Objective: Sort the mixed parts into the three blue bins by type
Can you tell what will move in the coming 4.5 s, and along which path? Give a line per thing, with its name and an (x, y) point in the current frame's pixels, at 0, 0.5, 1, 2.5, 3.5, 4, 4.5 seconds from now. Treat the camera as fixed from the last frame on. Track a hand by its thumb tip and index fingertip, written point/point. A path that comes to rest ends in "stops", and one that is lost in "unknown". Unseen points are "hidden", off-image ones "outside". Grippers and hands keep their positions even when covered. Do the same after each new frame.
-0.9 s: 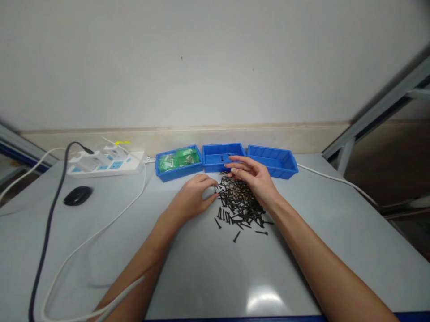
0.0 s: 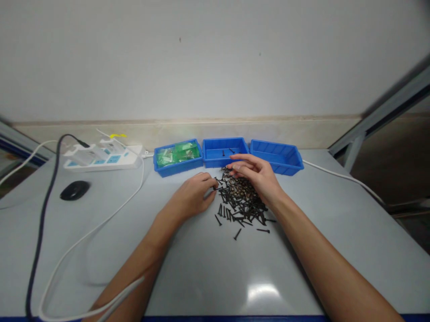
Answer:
black screw: (214, 188) (216, 181) (222, 179) hidden hidden hidden hidden
left hand: (213, 191)/(218, 192) (213, 184)/(215, 187) (218, 179)/(218, 178) (223, 183)/(217, 177) (217, 185)/(218, 188) (219, 178)/(220, 180) (216, 189)/(219, 191)
right hand: (232, 166)/(230, 158) (233, 166)/(230, 160) (225, 180)/(223, 176) (225, 185)/(222, 181) (232, 169)/(230, 153) (225, 181)/(223, 177) (230, 172)/(232, 143)

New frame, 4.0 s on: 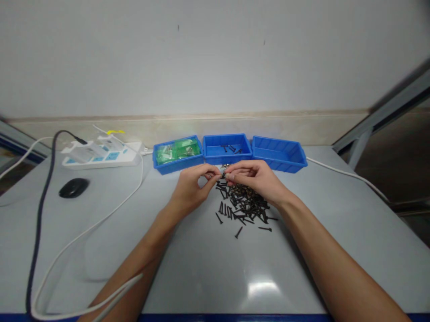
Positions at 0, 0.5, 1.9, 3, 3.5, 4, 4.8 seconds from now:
black screw: hidden hidden (215, 184) (224, 178) hidden hidden hidden
left hand: (219, 176)/(220, 177) (216, 187)/(219, 188) (218, 190)/(221, 186) (221, 185)/(221, 176) (211, 184)/(215, 188) (216, 176)/(218, 172) (220, 189)/(225, 189)
right hand: (226, 178)/(224, 175) (231, 170)/(234, 139) (234, 167)/(235, 143) (227, 174)/(226, 175) (234, 164)/(232, 148) (227, 172)/(224, 166) (235, 161)/(235, 147)

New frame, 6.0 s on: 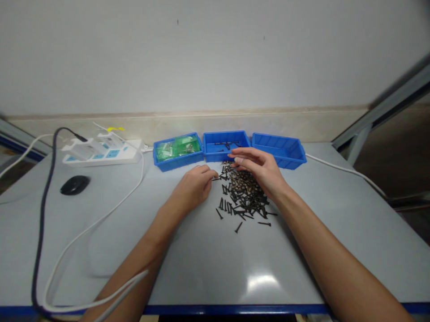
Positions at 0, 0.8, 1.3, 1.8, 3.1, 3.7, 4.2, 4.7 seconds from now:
black screw: (216, 179) (224, 175) hidden hidden hidden hidden hidden hidden
left hand: (210, 180)/(218, 180) (222, 176)/(214, 171) (217, 184)/(224, 185) (217, 181)/(221, 182) (215, 182)/(220, 182) (219, 173)/(220, 172) (223, 176)/(222, 174) (219, 182)/(226, 176)
right hand: (235, 160)/(232, 152) (228, 176)/(225, 171) (233, 161)/(232, 144) (233, 161)/(230, 150) (234, 161)/(231, 152) (233, 163)/(231, 156) (228, 176)/(225, 169) (235, 158)/(233, 150)

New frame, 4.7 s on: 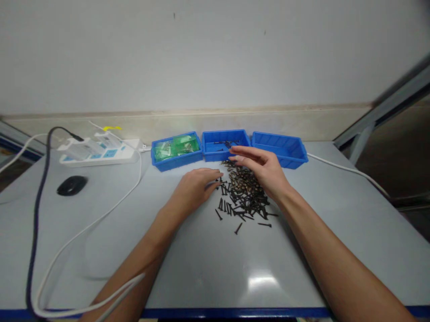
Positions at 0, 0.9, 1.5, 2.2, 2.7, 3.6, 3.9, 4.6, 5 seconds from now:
black screw: (218, 182) (218, 166) (223, 168) hidden hidden hidden hidden hidden hidden
black screw: hidden (211, 189) (211, 189) (211, 189) (218, 182) hidden hidden hidden hidden
black screw: hidden hidden hidden hidden hidden hidden hidden (218, 190) (221, 176)
left hand: (219, 183)/(225, 176) (214, 170)/(217, 162) (221, 175)/(217, 157) (209, 194)/(216, 188) (215, 183)/(219, 185) (221, 204)/(219, 193) (218, 194)/(219, 198) (216, 193)/(218, 195) (217, 178)/(219, 180)
right hand: (235, 158)/(232, 149) (231, 162)/(229, 159) (229, 171)/(226, 166) (233, 160)/(231, 146) (234, 160)/(231, 152) (232, 160)/(230, 144) (233, 160)/(229, 143) (233, 159)/(228, 148) (227, 169)/(224, 166)

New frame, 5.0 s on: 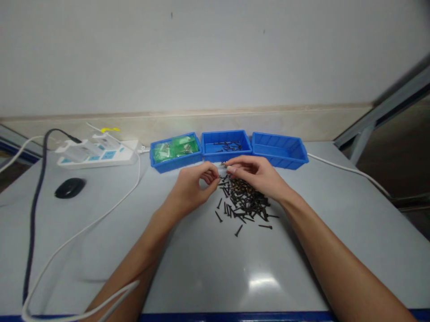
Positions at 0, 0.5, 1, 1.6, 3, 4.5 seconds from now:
black screw: hidden hidden (220, 194) (222, 176) hidden hidden
long black screw: (218, 216) (218, 216) (218, 216) (218, 216) (221, 173) hidden
left hand: (217, 179)/(219, 181) (225, 188)/(219, 180) (219, 196)/(220, 200) (217, 177)/(219, 178) (220, 174)/(216, 169) (223, 171)/(217, 165)
right hand: (227, 170)/(224, 167) (227, 173)/(226, 174) (232, 163)/(229, 151) (227, 178)/(224, 173) (227, 178)/(224, 174) (224, 176)/(221, 169)

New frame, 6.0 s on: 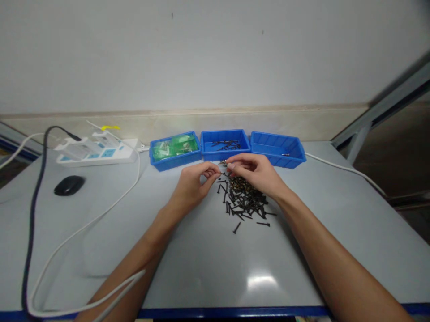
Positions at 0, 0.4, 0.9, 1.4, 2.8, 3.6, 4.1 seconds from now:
black screw: hidden hidden hidden hidden (221, 183) (226, 174) hidden
left hand: (219, 175)/(220, 176) (222, 178)/(221, 178) (221, 182)/(221, 180) (225, 179)/(218, 175) (218, 180)/(226, 180) (220, 177)/(218, 168) (215, 184)/(218, 186)
right hand: (228, 167)/(225, 164) (224, 180)/(224, 173) (229, 169)/(230, 166) (229, 162)/(227, 154) (239, 154)/(243, 175) (227, 171)/(225, 173) (232, 160)/(229, 144)

